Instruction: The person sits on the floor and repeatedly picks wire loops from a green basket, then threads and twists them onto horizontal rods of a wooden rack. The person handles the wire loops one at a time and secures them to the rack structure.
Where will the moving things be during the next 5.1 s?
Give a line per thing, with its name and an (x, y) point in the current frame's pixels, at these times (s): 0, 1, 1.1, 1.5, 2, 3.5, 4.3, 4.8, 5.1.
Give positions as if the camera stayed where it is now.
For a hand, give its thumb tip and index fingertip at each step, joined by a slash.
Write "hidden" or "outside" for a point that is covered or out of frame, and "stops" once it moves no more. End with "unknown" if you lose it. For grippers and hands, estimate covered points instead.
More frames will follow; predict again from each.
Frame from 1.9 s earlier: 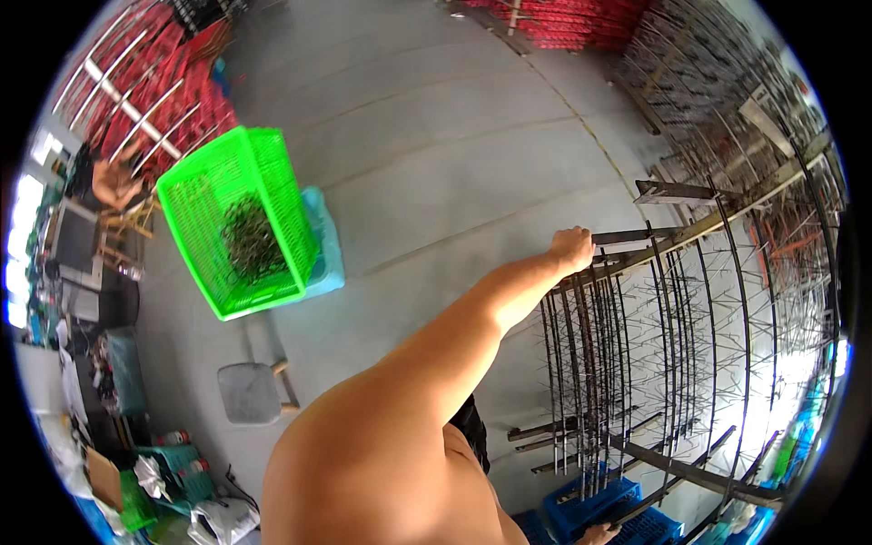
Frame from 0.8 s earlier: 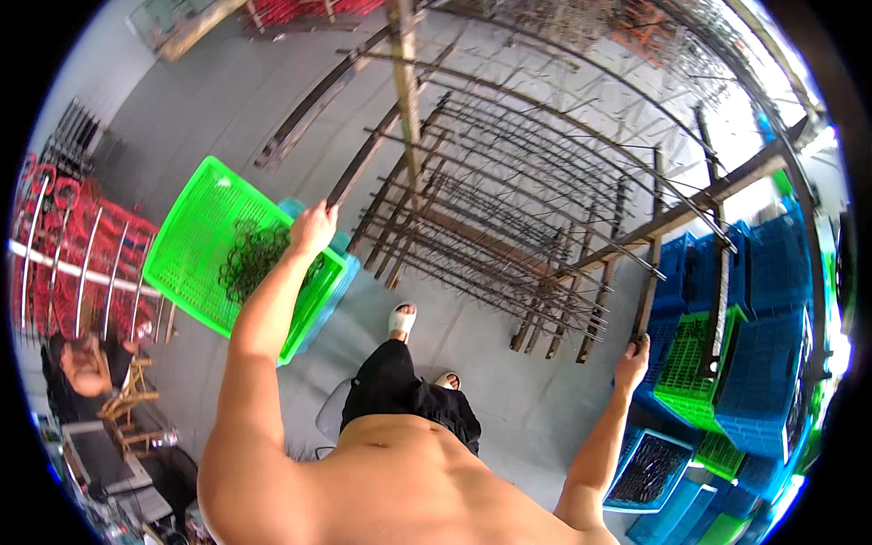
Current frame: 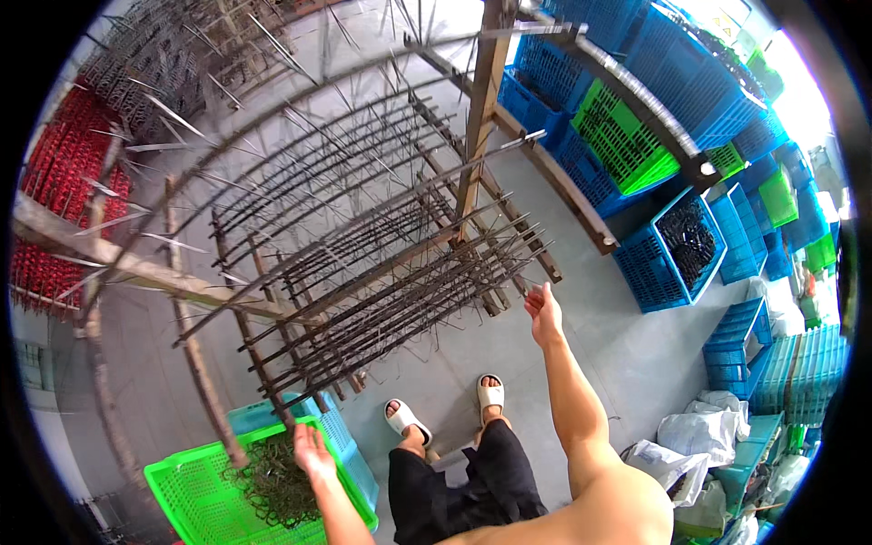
large bundle of hooked metal rods: (402, 313) (414, 322) (430, 339) (541, 346) (547, 388) (579, 375) stops
small bundle of hooked metal rods: hidden hidden hidden hidden hidden (401, 333) (444, 373) (430, 350) (418, 321)
left hand: (297, 432)/(298, 425) (287, 461)/(290, 428) (320, 484)/(323, 450) (526, 364)/(530, 364) (563, 332)/(562, 333) (319, 389)/(324, 376) (360, 403)/(360, 387) (343, 380)/(346, 368) (339, 363)/(340, 354)
right hand: (547, 284)/(536, 289) (580, 339)/(554, 317) (604, 366)/(583, 343) (635, 410)/(629, 399) (600, 443)/(592, 440) (510, 276)/(494, 267) (556, 346)/(546, 329) (507, 318)/(496, 311) (477, 281)/(469, 277)

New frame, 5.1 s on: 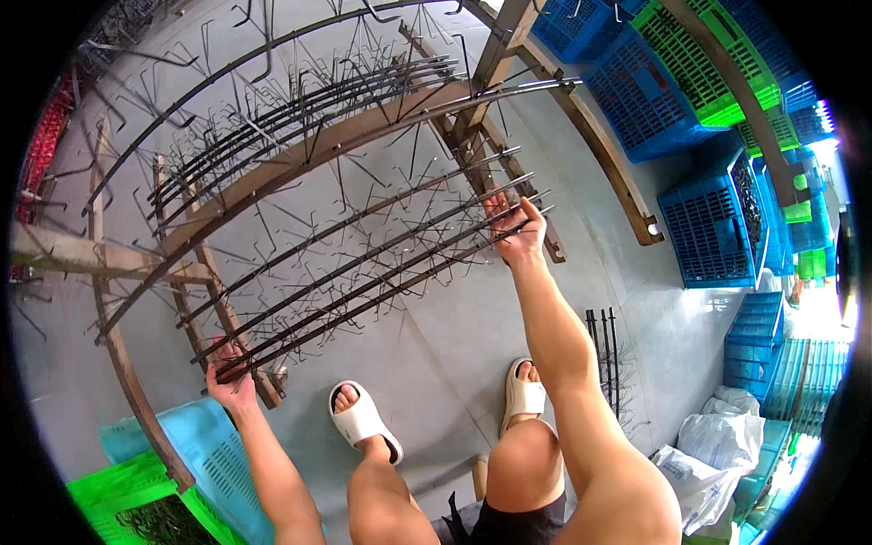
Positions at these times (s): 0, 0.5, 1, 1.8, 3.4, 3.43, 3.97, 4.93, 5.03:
wooden rack: (313, 147) (313, 147) (281, 184) (311, 192) stops
green plastic basket: (143, 511) (143, 511) (143, 511) (143, 511) outside outside hidden hidden hidden
small bundle of hooked metal rods: (381, 279) (368, 304) stops
hooked metal rod: (313, 161) (313, 161) (313, 161) (310, 183) (353, 501) (353, 501) (353, 501) (450, 383) (432, 384)
left hand: (210, 363)/(215, 341) (232, 431)/(240, 423) (185, 497)/(186, 502) (101, 353)/(130, 345) outside outside (193, 519)/(171, 505) outside/(236, 539) outside
right hand: (523, 200)/(507, 188) (555, 258)/(543, 262) (669, 230)/(666, 227) (576, 81)/(550, 97) (445, 528)/(456, 519) (441, 527)/(452, 517) (588, 410)/(568, 419) (675, 258)/(665, 267) (675, 263)/(664, 273)

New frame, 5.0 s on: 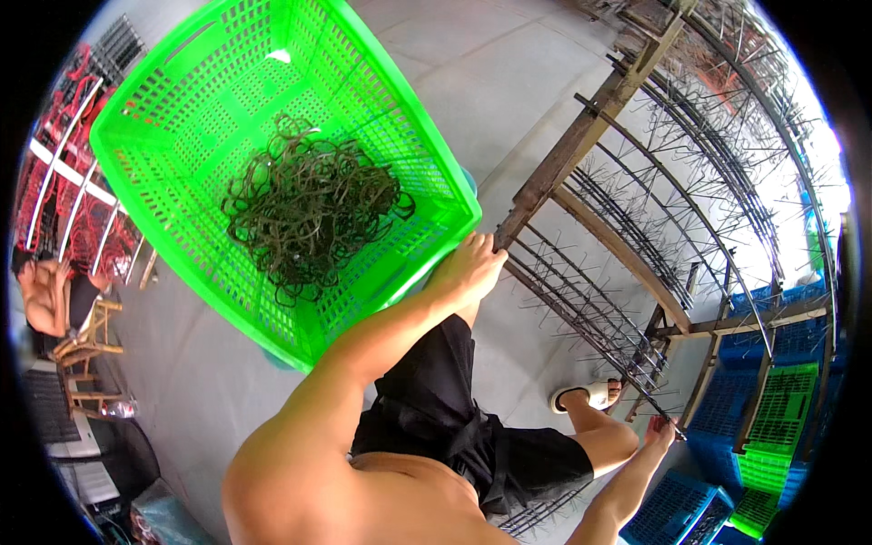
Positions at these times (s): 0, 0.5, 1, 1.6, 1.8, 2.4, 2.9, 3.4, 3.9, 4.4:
eyeglass-shaped loop: hidden hidden (361, 214) (385, 217) (454, 220) (693, 438) (689, 415) (680, 393) stops
eyeglass-shaped loop: hidden hidden hidden hidden hidden (425, 212) (477, 257) (491, 274) (477, 273) (491, 286)
eyeglass-shaped loop: hidden hidden hidden hidden hidden (386, 192) (452, 233) (468, 248) (439, 244) (460, 252)
left hand: (493, 262)/(498, 253) (369, 200)/(349, 175) (358, 235)/(350, 235) (386, 251)/(389, 223) (434, 275)/(437, 250) (411, 185)/(406, 172) (470, 210)/(468, 201) (488, 223)/(489, 216) (464, 222)/(469, 216) (482, 233)/(487, 230)
right hand: (677, 416)/(670, 416) (640, 427)/(649, 426) (364, 275)/(378, 245) (426, 226)/(414, 223) (476, 238)/(466, 238) (690, 452)/(691, 445) (690, 428)/(690, 422) (686, 406)/(685, 399) stops

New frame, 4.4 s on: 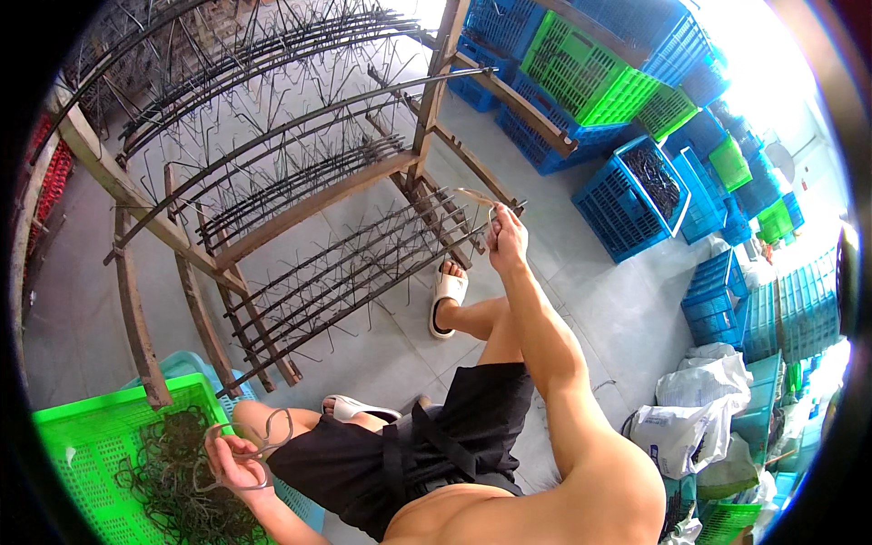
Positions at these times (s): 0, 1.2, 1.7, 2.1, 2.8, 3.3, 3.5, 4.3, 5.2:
eyeglass-shaped loop: (266, 439) (374, 396) (407, 305) (468, 222) (450, 221) (432, 227) (434, 228) (448, 241) (448, 241)
eyeglass-shaped loop: (228, 463) (317, 435) (366, 410) (365, 413) (402, 439) (394, 402) (385, 390) (401, 283) (383, 254)
left hand: (212, 440)/(214, 425) (308, 399)/(320, 381) (381, 371)/(382, 358) (350, 418)/(351, 405) (389, 454)/(381, 438) (390, 428)/(384, 422) (384, 418)/(380, 412) (243, 411)/(231, 400) (231, 482)/(223, 479)
right hand: (501, 205)/(493, 205) (497, 207)/(491, 208) (425, 334)/(413, 310) (478, 232)/(470, 230) (467, 225)/(459, 222) (449, 230)/(439, 227) (445, 230)/(437, 229) (408, 300)/(411, 304) (399, 257)/(392, 251)

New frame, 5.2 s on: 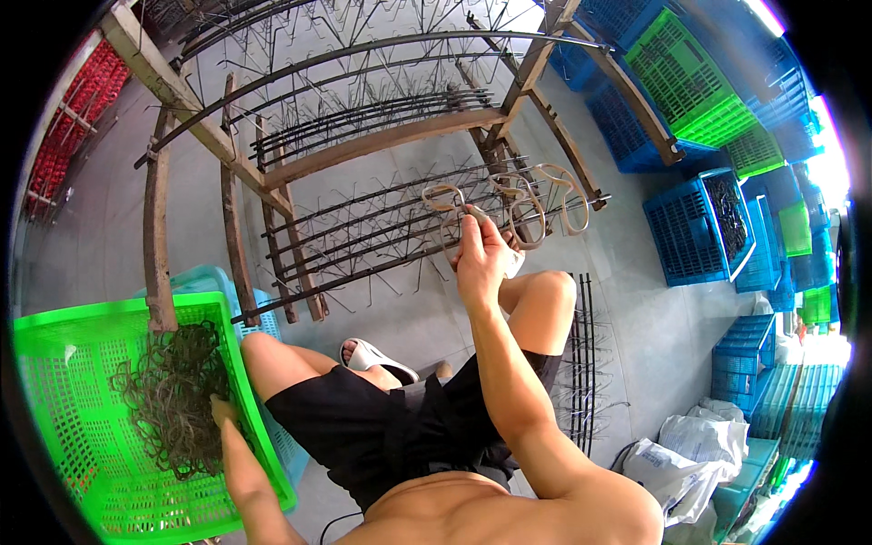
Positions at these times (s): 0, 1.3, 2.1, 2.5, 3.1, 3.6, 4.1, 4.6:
eyeglass-shaped loop: (456, 211) (475, 229) stops
eyeglass-shaped loop: hidden (205, 417) (434, 232) (424, 235) (393, 246) (408, 244) stops
eyeglass-shaped loop: hidden (205, 432) (250, 361) (274, 341) (276, 347) (313, 357) (360, 263) (319, 346)
left hand: (226, 402)/(218, 397) (197, 452)/(191, 440) (257, 413)/(251, 389) (277, 398)/(279, 378) (277, 401)/(280, 378) (285, 408)/(301, 392) (252, 315)/(241, 300) (318, 366)/(319, 352)
right hand: (471, 218)/(464, 210) (218, 411)/(216, 394) (444, 237)/(437, 240) (440, 238)/(433, 235) (405, 241)/(401, 233) (420, 252)/(426, 245) (373, 265)/(365, 265) (353, 336)/(363, 298)

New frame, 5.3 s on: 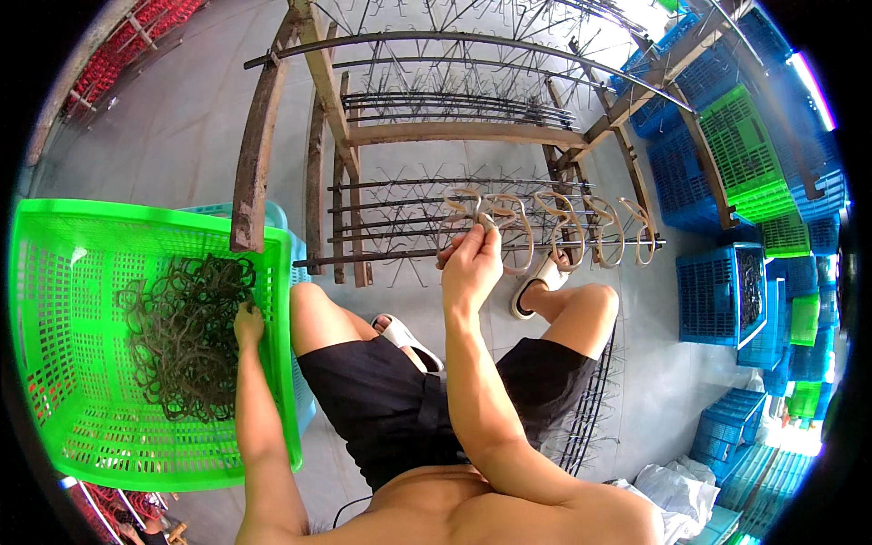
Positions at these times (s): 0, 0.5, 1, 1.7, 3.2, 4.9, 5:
eyeglass-shaped loop: hidden hidden (253, 316) (256, 318) (361, 228) (304, 314) (304, 314)
left hand: (254, 306)/(245, 302) (236, 301)/(234, 301) (250, 327)/(249, 319) (240, 345)/(253, 344) (361, 257)/(356, 249) (257, 314)/(250, 317) (258, 319)/(253, 316)
right hand: (477, 228)/(465, 233) (473, 225)/(460, 222) (470, 226)/(456, 223) (456, 238)/(458, 238) (396, 238)/(392, 242) (402, 348)/(414, 340) (400, 359)/(409, 352)

